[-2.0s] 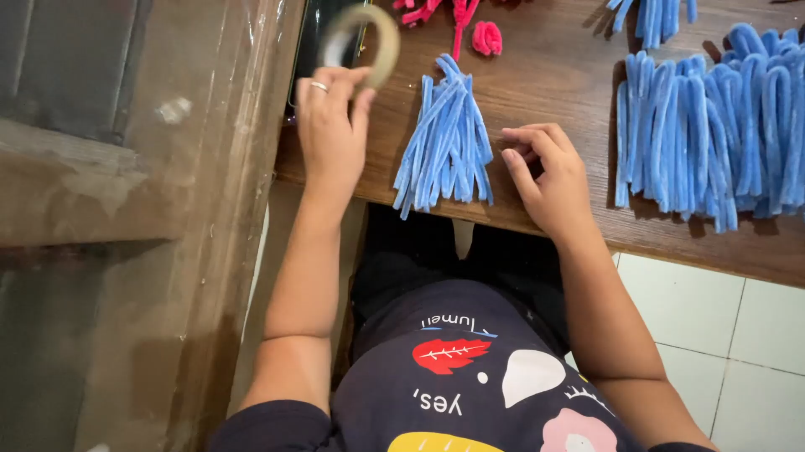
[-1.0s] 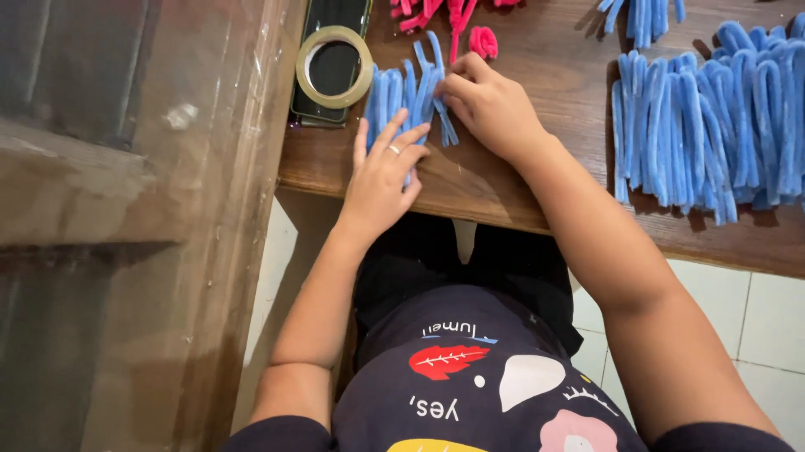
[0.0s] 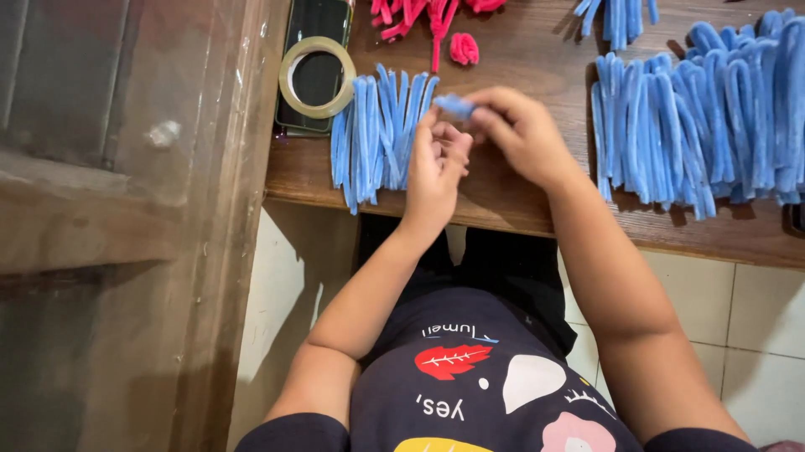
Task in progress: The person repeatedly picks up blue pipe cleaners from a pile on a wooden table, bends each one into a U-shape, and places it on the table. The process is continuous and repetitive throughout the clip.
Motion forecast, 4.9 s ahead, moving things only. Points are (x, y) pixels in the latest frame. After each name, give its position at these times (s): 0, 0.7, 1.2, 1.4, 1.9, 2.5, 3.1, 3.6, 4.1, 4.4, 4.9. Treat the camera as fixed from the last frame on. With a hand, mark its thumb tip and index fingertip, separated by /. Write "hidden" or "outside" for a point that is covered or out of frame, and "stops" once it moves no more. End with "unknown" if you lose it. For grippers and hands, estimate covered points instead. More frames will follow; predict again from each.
blue pipe cleaner: (453, 107) (488, 106) (453, 126) (478, 137) (454, 143) (385, 103) (399, 97) (413, 105) (414, 102) (426, 102) (451, 77)
blue pipe cleaner: (453, 104) (449, 146) stops
left hand: (465, 139)/(442, 107) (450, 136)/(452, 103) (431, 136)/(435, 128) (457, 171)/(469, 178) (461, 180)/(479, 185) (415, 160)/(437, 164) (426, 167)/(444, 176) (427, 170)/(444, 182) (432, 164)/(446, 176) (443, 167)/(457, 179) (448, 173)/(449, 170)
right hand: (475, 112)/(462, 105) (515, 101)/(503, 92) (500, 149)/(488, 152) (525, 155)/(473, 171) (479, 158)/(465, 167) (417, 127)/(405, 131) (413, 135)/(405, 143) (430, 122)/(420, 127) (434, 111)/(412, 111) (438, 111)/(424, 117) (448, 79)/(446, 74)

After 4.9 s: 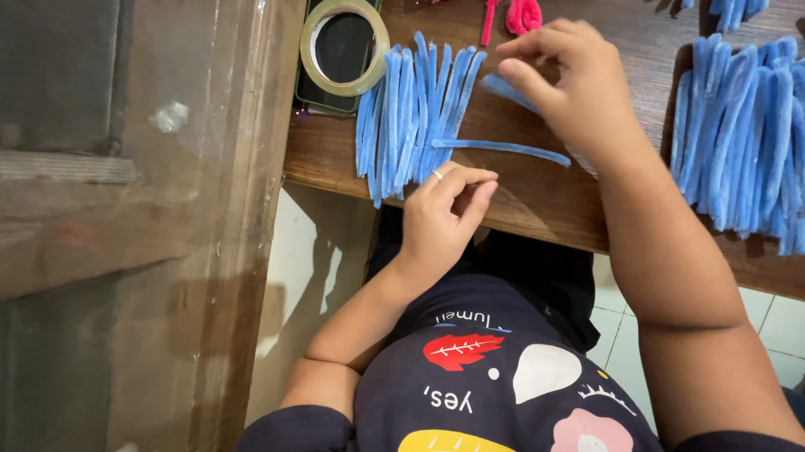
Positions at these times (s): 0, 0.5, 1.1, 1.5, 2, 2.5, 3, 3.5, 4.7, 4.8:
bunch of short blue pipe cleaners: (409, 116) (409, 116) (409, 116) (409, 116) (409, 116) (409, 116) (409, 116) (393, 109) (391, 118) (391, 118)
blue pipe cleaner: (513, 92) (492, 88) stops
blue pipe cleaner: (501, 147) (466, 136) (482, 138) (481, 146) (482, 132) (484, 130) (491, 135) (485, 126) stops
left hand: (490, 184)/(491, 180) (438, 146)/(445, 132) (481, 170)/(502, 170) (486, 173)/(511, 167) (482, 168)/(490, 192) (483, 169)/(491, 194) (493, 171)/(502, 194) (450, 144)/(431, 134) (429, 143)/(431, 142) (425, 140)/(428, 141)
right hand: (502, 66)/(500, 58) (485, 132)/(494, 128) (496, 140)/(484, 141) (489, 144)/(486, 141) (487, 118)/(490, 118) (490, 108)/(494, 111) (490, 104)/(480, 110) (481, 104)/(491, 92) (497, 81)/(489, 81) (493, 92)/(485, 90)

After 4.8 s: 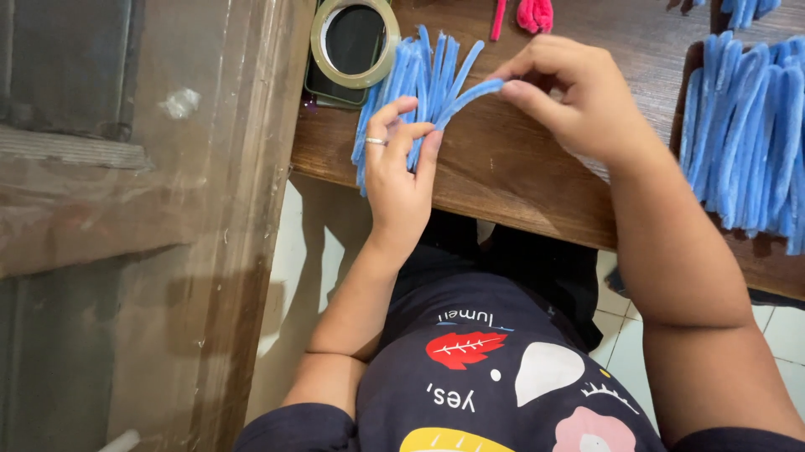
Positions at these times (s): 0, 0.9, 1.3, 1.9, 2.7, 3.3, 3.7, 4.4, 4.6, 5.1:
blue pipe cleaner: (463, 98) (497, 109) (500, 117) (509, 127) (508, 76) stops
blue pipe cleaner: hidden hidden hidden hidden hidden (466, 105) (464, 99) (497, 106) (500, 105) (503, 115)
left hand: (434, 133)/(437, 134) (491, 158)/(502, 173) (494, 163)/(505, 168) (504, 173)/(505, 187) (455, 138)/(438, 126) (450, 131)/(446, 125) (435, 124)/(443, 123) (491, 148)/(512, 147) (498, 155)/(518, 152) (506, 161)/(511, 166)
right hand: (503, 86)/(494, 84) (505, 110)/(493, 118) (510, 98)/(500, 102) (512, 93)/(489, 95) (545, 29)/(521, 47) (493, 67)/(492, 68) (485, 123)/(471, 124) (505, 112)/(492, 122) (509, 108)/(494, 117) (519, 102)/(502, 104)

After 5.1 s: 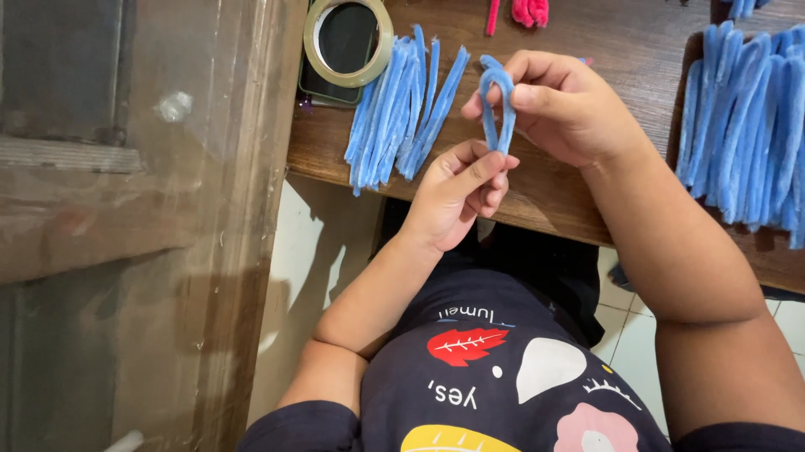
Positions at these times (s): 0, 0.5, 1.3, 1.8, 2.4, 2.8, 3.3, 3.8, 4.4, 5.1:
blue pipe cleaner: (497, 110) (508, 114) (547, 79) (538, 70) (527, 60) (518, 52) stops
blue pipe cleaner: hidden hidden (447, 91) (455, 99) (450, 105) (489, 114) (488, 111) (499, 120) (515, 128) (550, 67)
left hand: (501, 158)/(507, 163) (503, 163)/(495, 173) (484, 146)/(474, 143) (432, 123)/(433, 118) (425, 119)/(440, 114) (491, 145)/(512, 146) (498, 152)/(511, 147) (502, 156)/(515, 165) (519, 167)/(528, 175) (433, 131)/(422, 124)
right hand: (512, 97)/(495, 100) (530, 73)/(515, 79) (531, 36)/(515, 59) (467, 94)/(452, 74) (468, 125)/(470, 121) (498, 110)/(493, 109) (496, 110)/(494, 110) (507, 97)/(498, 110) (518, 91)/(507, 97) (507, 55)/(513, 58)

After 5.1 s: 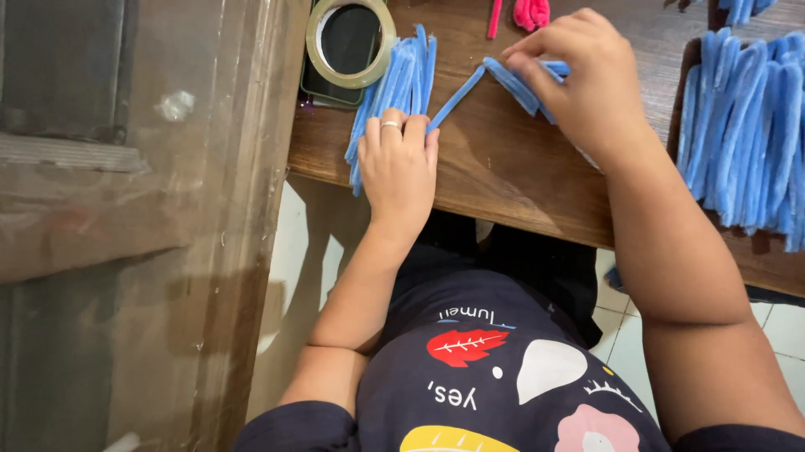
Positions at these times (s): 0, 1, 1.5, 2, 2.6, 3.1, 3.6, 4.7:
blue pipe cleaner: (450, 105) (442, 117) (481, 108) (495, 114) (495, 122) (506, 120) (494, 126) (474, 125)
left hand: (434, 133)/(424, 126) (411, 122)/(425, 110) (462, 130)/(488, 140) (482, 142)/(500, 156) (499, 149)/(527, 154) (494, 151)/(511, 152) (478, 146)/(498, 115) (479, 160)/(502, 168)
right hand: (509, 58)/(514, 61) (467, 121)/(462, 116) (496, 114)/(498, 105) (522, 102)/(515, 101) (498, 96)/(492, 96) (506, 105)/(502, 102) (497, 124)/(474, 133) (476, 131)/(465, 133)

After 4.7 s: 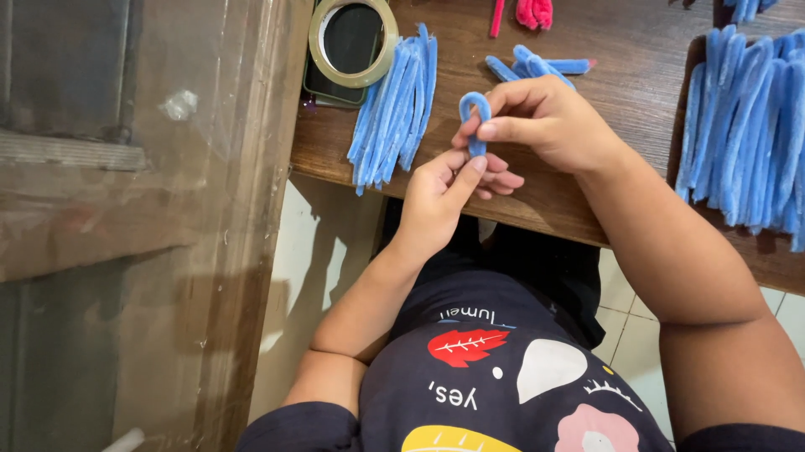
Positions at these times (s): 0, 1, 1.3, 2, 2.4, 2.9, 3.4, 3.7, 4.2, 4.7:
bunch of short blue pipe cleaners: (394, 108) (394, 108) (394, 108) (394, 108) (392, 91) (381, 115) stops
blue pipe cleaner: (563, 67) (563, 67) (563, 67) (563, 67) (534, 79) (533, 74) stops
blue pipe cleaner: hidden hidden hidden (540, 91) (518, 91) hidden hidden hidden hidden hidden
blue pipe cleaner: (503, 72) (503, 72) (503, 72) (503, 72) (497, 87) (488, 83) (478, 78) stops
blue pipe cleaner: (535, 64) (535, 64) (535, 64) (535, 64) (517, 78) hidden hidden hidden (490, 69) (490, 69)
blue pipe cleaner: (543, 70) (543, 70) (543, 70) (543, 70) (542, 90) (534, 77) (527, 65) (523, 59) stops
blue pipe cleaner: (475, 124) (501, 126) (504, 123) (510, 121) (510, 121) (510, 121) (510, 121) hidden hidden hidden
blue pipe cleaner: hidden hidden hidden hidden (398, 79) (468, 125) (461, 107) (489, 119) (487, 138) (485, 129)
left hand: (480, 159)/(504, 167) (503, 166)/(526, 179) (505, 161)/(528, 175) (406, 121)/(402, 122) (382, 118)/(379, 117) (442, 143)/(445, 137) (424, 133)/(434, 117) (465, 142)/(487, 134) (488, 170)/(522, 179) (485, 172)/(502, 191)
right hand: (477, 130)/(467, 132) (504, 98)/(507, 103) (504, 92)/(511, 95) outside (572, 42)/(569, 48) (480, 101)/(476, 102) (504, 108)/(493, 114) (506, 135)/(501, 138) (487, 129)/(484, 130) (491, 112)/(485, 115)

